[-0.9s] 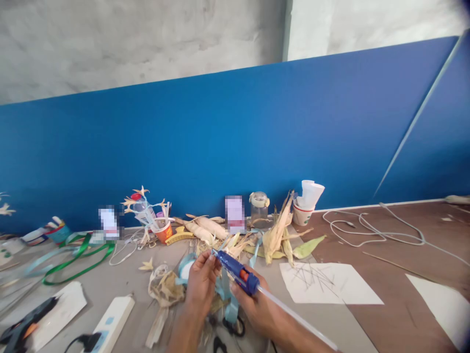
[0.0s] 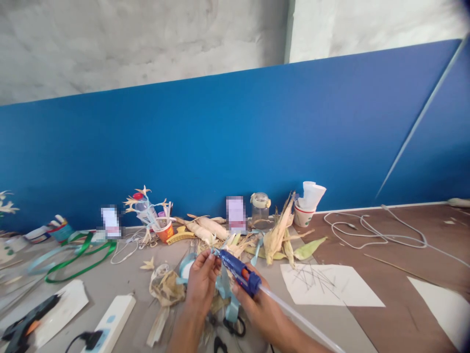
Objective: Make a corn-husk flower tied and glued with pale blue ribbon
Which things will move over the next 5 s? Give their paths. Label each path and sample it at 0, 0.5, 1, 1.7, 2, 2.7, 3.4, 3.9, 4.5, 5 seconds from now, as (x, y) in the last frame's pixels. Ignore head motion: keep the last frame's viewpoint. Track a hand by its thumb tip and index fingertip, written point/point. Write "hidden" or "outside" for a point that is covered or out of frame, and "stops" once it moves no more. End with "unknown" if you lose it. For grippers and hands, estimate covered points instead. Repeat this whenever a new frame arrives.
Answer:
blue hot glue gun: (240, 273) (239, 274) (251, 268) (268, 265) (277, 271) (275, 275) (272, 263) (280, 270) stops
corn-husk flower sprig: (213, 247) (213, 247) (210, 248) (209, 250) (211, 250) (213, 250) (215, 252) (223, 252) stops
pale blue ribbon: (227, 289) (226, 289) (225, 287) (224, 288) (224, 288) (226, 289) (227, 289) (230, 293) (233, 297) (233, 296)
left hand: (216, 253)/(212, 252) (217, 254)/(213, 253) (213, 253)/(207, 253) (212, 254)/(206, 254) (213, 255)/(207, 253) (214, 254)/(209, 254) (219, 255)/(215, 256) (222, 257)/(218, 256) (227, 259)/(226, 258) (222, 256)/(220, 259)
right hand: (236, 285)/(233, 275) (234, 287)/(232, 285) (246, 278)/(241, 261) (280, 277)/(274, 269) (288, 283)/(283, 274) (286, 290)/(279, 278) (281, 273)/(278, 261) (225, 263)/(224, 260) (227, 266)/(223, 274) (228, 272)/(226, 278)

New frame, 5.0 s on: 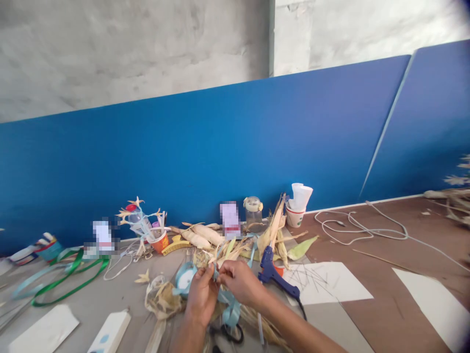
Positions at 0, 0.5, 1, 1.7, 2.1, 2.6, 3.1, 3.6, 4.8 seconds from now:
left hand: (216, 262)/(215, 265) (218, 262)/(218, 267) (222, 272)/(224, 252) (211, 261)/(224, 270) (214, 262)/(210, 249) (214, 262)/(206, 247) (211, 261)/(209, 250) (216, 263)/(216, 259) (208, 262)/(208, 262)
right hand: (223, 278)/(222, 284) (220, 279)/(219, 281) (226, 262)/(229, 266) (226, 262)/(229, 264) (225, 262)/(229, 265) (223, 266)/(227, 268) (223, 265)/(229, 267) (220, 269)/(225, 271) (222, 270)/(224, 273)

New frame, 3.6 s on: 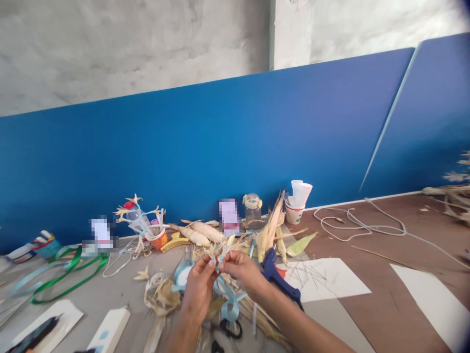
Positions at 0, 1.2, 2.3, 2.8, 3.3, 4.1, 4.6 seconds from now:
left hand: (215, 260)/(215, 256) (207, 260)/(207, 260) (215, 261)/(215, 261) (214, 263)/(212, 266) (215, 260)/(216, 260) (207, 257)/(216, 258) (219, 265)/(219, 269)

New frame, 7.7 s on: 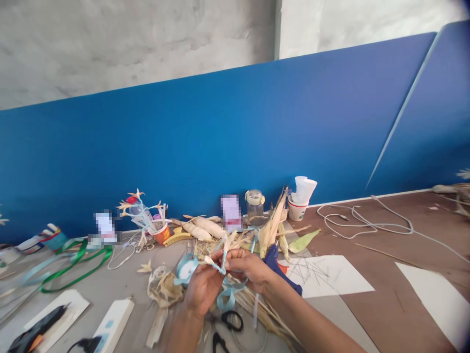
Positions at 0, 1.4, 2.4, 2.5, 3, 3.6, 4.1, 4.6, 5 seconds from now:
pale blue ribbon: (230, 289) (227, 295) (224, 294) (226, 279) (235, 271) (228, 281) (223, 280) (221, 282) (223, 285)
right hand: (226, 265)/(229, 267) (229, 272)/(225, 274) (224, 267)/(227, 268) (231, 258)/(238, 261) (238, 243)/(242, 253) (235, 271)/(236, 281) (232, 292)/(227, 293) unknown

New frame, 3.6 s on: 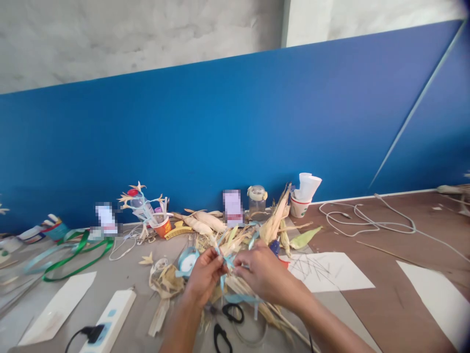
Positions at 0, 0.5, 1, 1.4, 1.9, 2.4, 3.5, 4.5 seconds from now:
pale blue ribbon: (230, 275) (225, 274) (223, 276) (224, 278) (226, 280) (232, 283) stops
right hand: (237, 265)/(238, 275) (234, 285)/(228, 287) unknown

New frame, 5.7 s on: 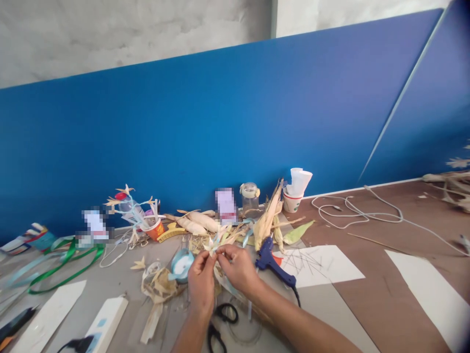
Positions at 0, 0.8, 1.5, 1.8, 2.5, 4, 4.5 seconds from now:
corn-husk flower sprig: (215, 245) (218, 242) (219, 243) (213, 247) (216, 244) (208, 249) (202, 247)

